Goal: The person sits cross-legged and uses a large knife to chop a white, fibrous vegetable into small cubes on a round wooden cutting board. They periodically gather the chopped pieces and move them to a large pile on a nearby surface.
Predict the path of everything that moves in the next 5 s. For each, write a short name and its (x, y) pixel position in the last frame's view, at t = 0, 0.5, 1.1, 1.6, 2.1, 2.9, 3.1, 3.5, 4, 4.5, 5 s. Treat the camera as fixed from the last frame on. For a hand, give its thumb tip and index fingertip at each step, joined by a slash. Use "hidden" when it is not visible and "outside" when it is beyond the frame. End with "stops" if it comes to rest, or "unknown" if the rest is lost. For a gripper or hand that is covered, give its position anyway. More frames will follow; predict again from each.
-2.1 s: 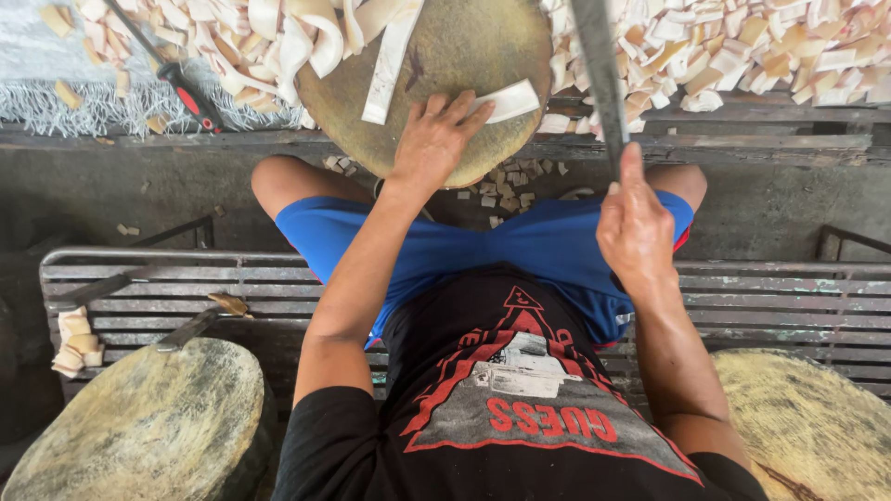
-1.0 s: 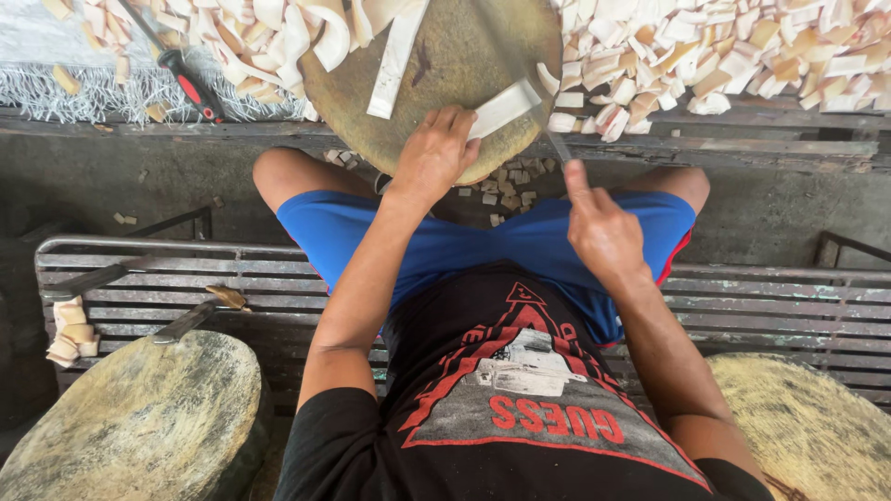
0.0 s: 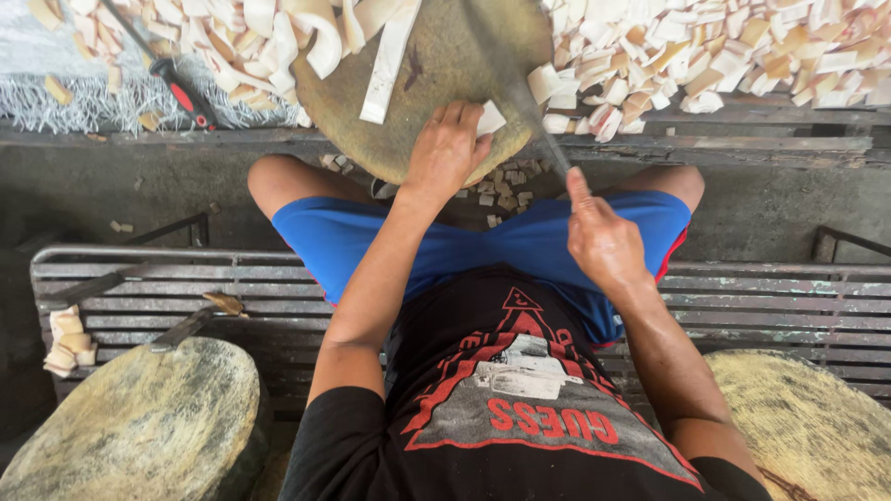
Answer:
large knife: (518, 90) (524, 89) (612, 69) (671, 84) (612, 78) (612, 77) (509, 90) (505, 96) (495, 108) (528, 87) (595, 61)
long white strip: (390, 58) (397, 48) (469, 66) (508, 103) (494, 107) (490, 111) (493, 110) (490, 112) (477, 120) hidden hidden
wide white strip: (376, 13) (376, 13) (376, 13) (376, 13) (376, 13) (376, 13) (376, 13) (376, 13) (376, 13) (389, 4) (420, 22)
left hand: (485, 141)/(477, 113) (417, 97)/(369, 49) (451, 128)/(447, 90) (464, 139)/(480, 106) (454, 141)/(452, 117) (469, 137)/(469, 112) (474, 137)/(472, 112) (481, 132)/(476, 107) (427, 109)/(416, 77) (401, 55)/(375, 6) (424, 29)/(412, 16)
right hand: (576, 213)/(576, 169) (574, 220)/(577, 177) (630, 184)/(644, 142) (641, 190)/(670, 155) (611, 193)/(630, 153) (607, 196)/(626, 157) (576, 207)/(577, 162) (574, 204)/(576, 165) (565, 222)/(560, 178) (593, 203)/(594, 163) (626, 180)/(637, 138)

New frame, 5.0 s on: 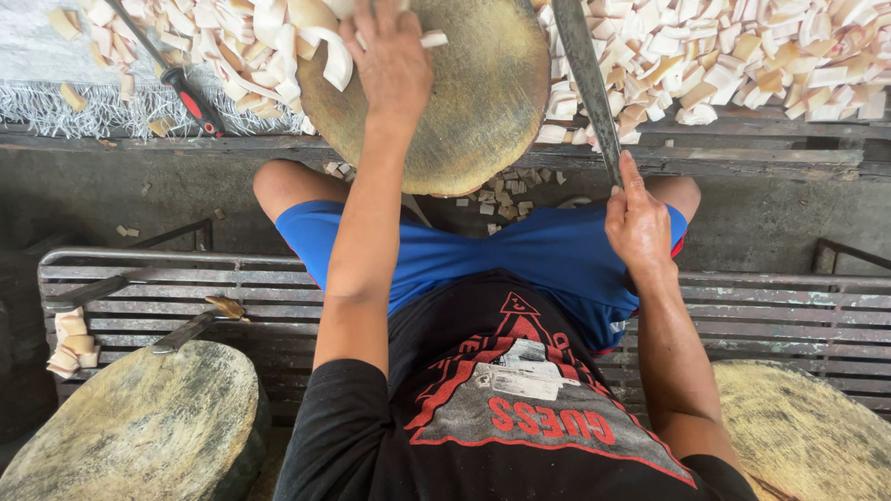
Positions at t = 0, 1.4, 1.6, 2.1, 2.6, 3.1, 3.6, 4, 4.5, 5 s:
large knife: (588, 77) (620, 101) (532, 98) (550, 92) (555, 92) (523, 101) (580, 78) (579, 89) (530, 99) (529, 92)
wide white strip: (418, 39) (492, 122) (489, 125) (487, 121) (483, 124) (480, 120) hidden hidden hidden hidden
narrow cream strip: hidden (394, 82) (394, 82) (394, 82) (394, 82) (394, 78) (421, 94) (498, 119) (497, 120) (488, 121)
left hand: (422, 45)/(411, 33) (449, 149)/(458, 125) (441, 144)/(457, 128) (444, 139)/(460, 123) (449, 138)/(465, 126) (426, 138)/(405, 99) (401, 104)/(414, 82) (463, 121)/(472, 113) (468, 150)/(465, 126) (473, 139)/(471, 119)
right hand: (619, 192)/(629, 151) (611, 204)/(630, 172) (590, 216)/(591, 171) (590, 215)/(595, 169) (592, 214)/(601, 175) (576, 232)/(578, 189) (609, 192)/(619, 148) (608, 201)/(620, 159) (594, 214)/(599, 171) (585, 212)/(587, 168)

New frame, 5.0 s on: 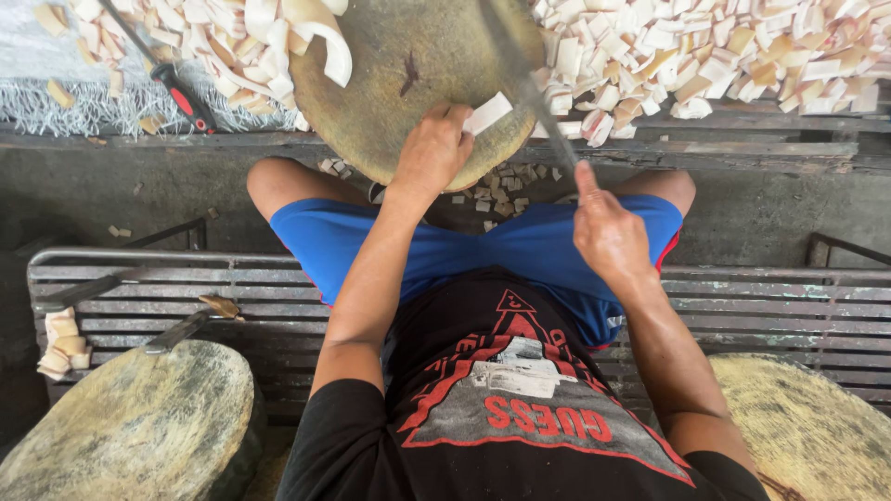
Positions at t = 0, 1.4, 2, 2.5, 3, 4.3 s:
large knife: (526, 86) (563, 76) (579, 83) (524, 97) (570, 96) (530, 98)
curved white strip: (336, 46) (333, 39) (480, 106) (462, 118) (475, 118) (464, 132)
long cream strip: hidden (310, 17) (495, 44) (499, 60) (499, 60) hidden
left hand: (469, 134)/(468, 114) (360, 58)/(328, 51) (456, 145)/(469, 104) (457, 163)/(440, 108) (458, 152)/(464, 115) (458, 153)/(449, 130)
right hand: (583, 207)/(585, 162) (594, 195)/(601, 152) (607, 199)/(622, 158) (577, 204)/(582, 162) (592, 204)/(602, 173) (573, 212)/(578, 172)

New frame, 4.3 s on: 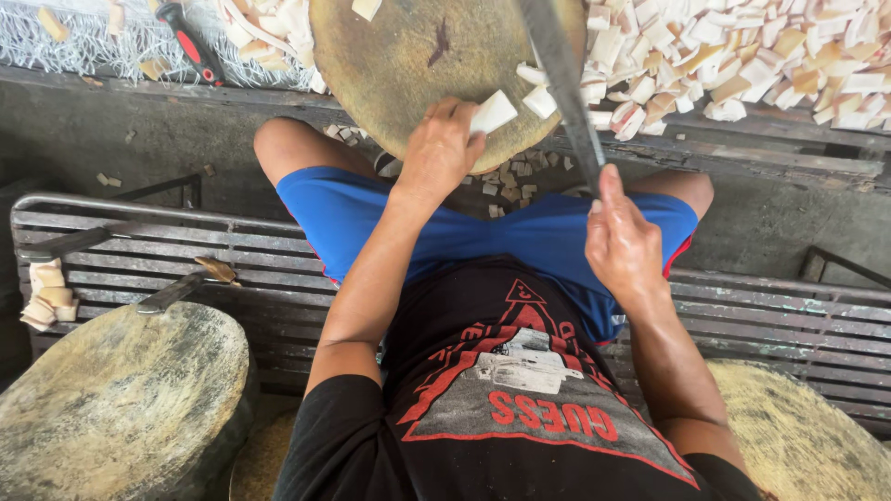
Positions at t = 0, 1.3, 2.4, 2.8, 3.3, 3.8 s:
large knife: (565, 84) (617, 78) (615, 68) (603, 80) (542, 97) (520, 99)
long cream strip: hidden hidden (517, 88) (514, 91) (511, 102) (495, 115)
right hand: (596, 208)/(608, 168) (621, 205)/(644, 162) (631, 179)/(647, 138) (622, 197)/(639, 168) (595, 209)/(601, 168) (585, 218)/(585, 178)

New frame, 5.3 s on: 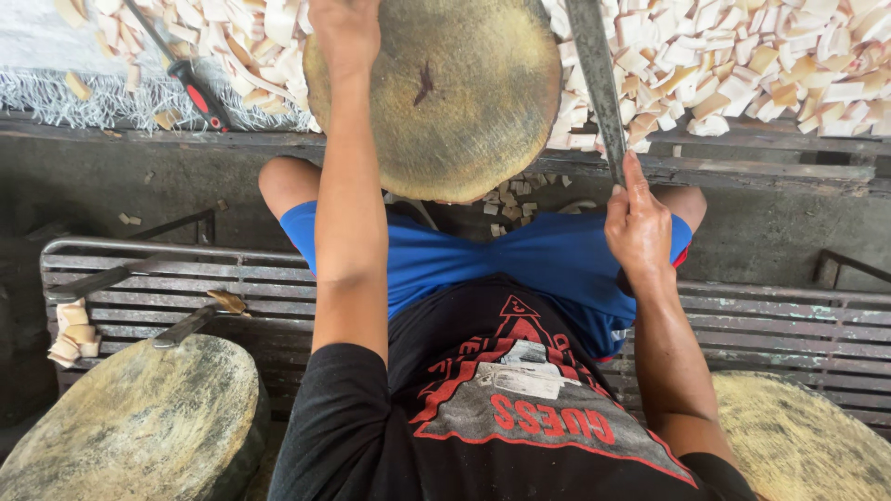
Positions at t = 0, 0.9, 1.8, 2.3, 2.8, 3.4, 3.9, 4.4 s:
large knife: (599, 77) (588, 97) (643, 114) (571, 105) (529, 106) (529, 104) (528, 108) (520, 127)
broad white strip: hidden (507, 130) (511, 129) (513, 126) (519, 120) (505, 126) (507, 114) (533, 101)
left hand: outside (459, 174)/(475, 143) (469, 168)/(484, 137) (480, 158)/(495, 129) (498, 151)/(507, 114) (472, 138)/(488, 122) (433, 119)/(434, 95) (451, 117)/(447, 93)
right hand: (619, 188)/(633, 150) (612, 223)/(621, 187) (621, 226)/(646, 201) (593, 228)/(603, 190) (587, 219)/(593, 179) (593, 216)/(589, 174) (587, 221)/(587, 180) (595, 232)/(590, 194)

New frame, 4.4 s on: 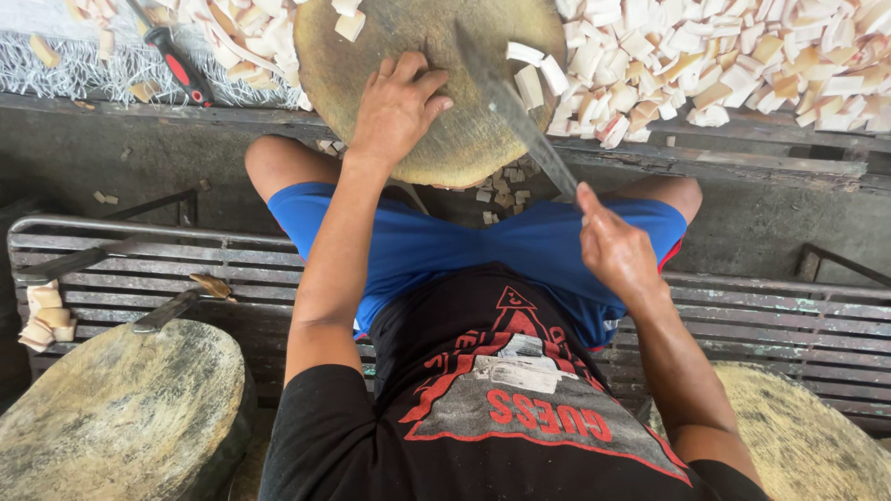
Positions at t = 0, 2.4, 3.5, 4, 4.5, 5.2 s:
large knife: (515, 114) (563, 61) (523, 46) (513, 26) (570, 40) (577, 67)
short white strip: hidden hidden hidden hidden outside (500, 103)
right hand: (590, 222)/(586, 183) (578, 140)/(590, 91) (550, 124)/(556, 72) (539, 116)/(547, 64) (578, 141)/(597, 86) (595, 197)/(617, 154)

